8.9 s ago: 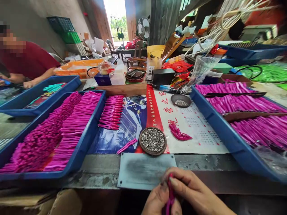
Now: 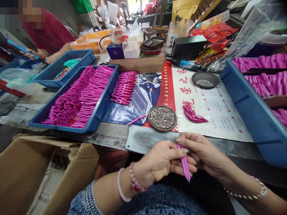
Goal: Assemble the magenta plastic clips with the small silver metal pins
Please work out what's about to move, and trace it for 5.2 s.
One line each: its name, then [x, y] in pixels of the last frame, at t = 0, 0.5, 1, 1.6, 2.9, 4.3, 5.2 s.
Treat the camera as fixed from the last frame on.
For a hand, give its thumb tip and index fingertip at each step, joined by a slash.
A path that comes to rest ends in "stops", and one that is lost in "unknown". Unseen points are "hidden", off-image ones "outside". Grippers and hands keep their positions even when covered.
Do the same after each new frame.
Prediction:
pair of magenta plastic clip legs: [184, 162] [188, 148] [190, 141] [190, 140] [185, 170] stops
magenta pointed plastic cap: hidden hidden hidden hidden [205, 140] [188, 152] [186, 162]
left hand: [190, 152]/[190, 154] [205, 144]/[191, 142] [197, 142]/[187, 141] [197, 144]/[188, 144] [184, 153]/[188, 168] [182, 154]/[186, 167] [183, 155]/[189, 167]
right hand: [176, 138]/[183, 146] [186, 134]/[189, 141] [190, 134]/[190, 137] [190, 135]/[192, 140] [204, 137]/[205, 141] [183, 139]/[192, 151] [180, 147]/[189, 161]

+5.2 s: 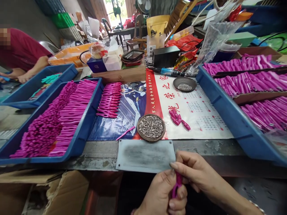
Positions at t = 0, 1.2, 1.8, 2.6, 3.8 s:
pair of magenta plastic clip legs: [177, 186] [151, 167] [140, 172] [149, 169] [156, 179]
magenta pointed plastic cap: [178, 175] [151, 153] [142, 156] [150, 153] [158, 160]
small silver metal pin: hidden hidden hidden [153, 154] [159, 168]
left hand: [175, 168]/[183, 180] [145, 156]/[156, 162] [137, 158]/[148, 162] [146, 152]/[155, 157] [153, 162]/[161, 169]
right hand: [170, 161]/[182, 173] [142, 141]/[157, 151] [151, 126]/[150, 131] [153, 151]/[157, 154] [157, 167]/[161, 170]

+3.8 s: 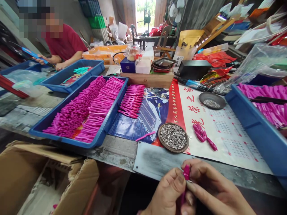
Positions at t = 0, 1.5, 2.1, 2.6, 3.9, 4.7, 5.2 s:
pair of magenta plastic clip legs: [184, 192] [198, 193] [187, 170] [189, 171] [191, 184] [194, 184] [196, 188]
magenta pointed plastic cap: [187, 173] [203, 177] [190, 146] [191, 147] [194, 167] [195, 166] [198, 169]
small silver metal pin: hidden hidden hidden hidden [202, 148] [205, 157] [204, 180]
left hand: [182, 173]/[187, 183] [200, 176]/[205, 182] [187, 143]/[190, 152] [189, 146]/[188, 154] [188, 165]/[200, 178] [189, 166]/[202, 176] [190, 164]/[197, 180]
right hand: [188, 180]/[192, 185] [196, 173]/[192, 169] [188, 145]/[187, 146] [188, 144]/[189, 148] [201, 146]/[200, 152] [206, 156]/[208, 162] [202, 182]/[209, 194]

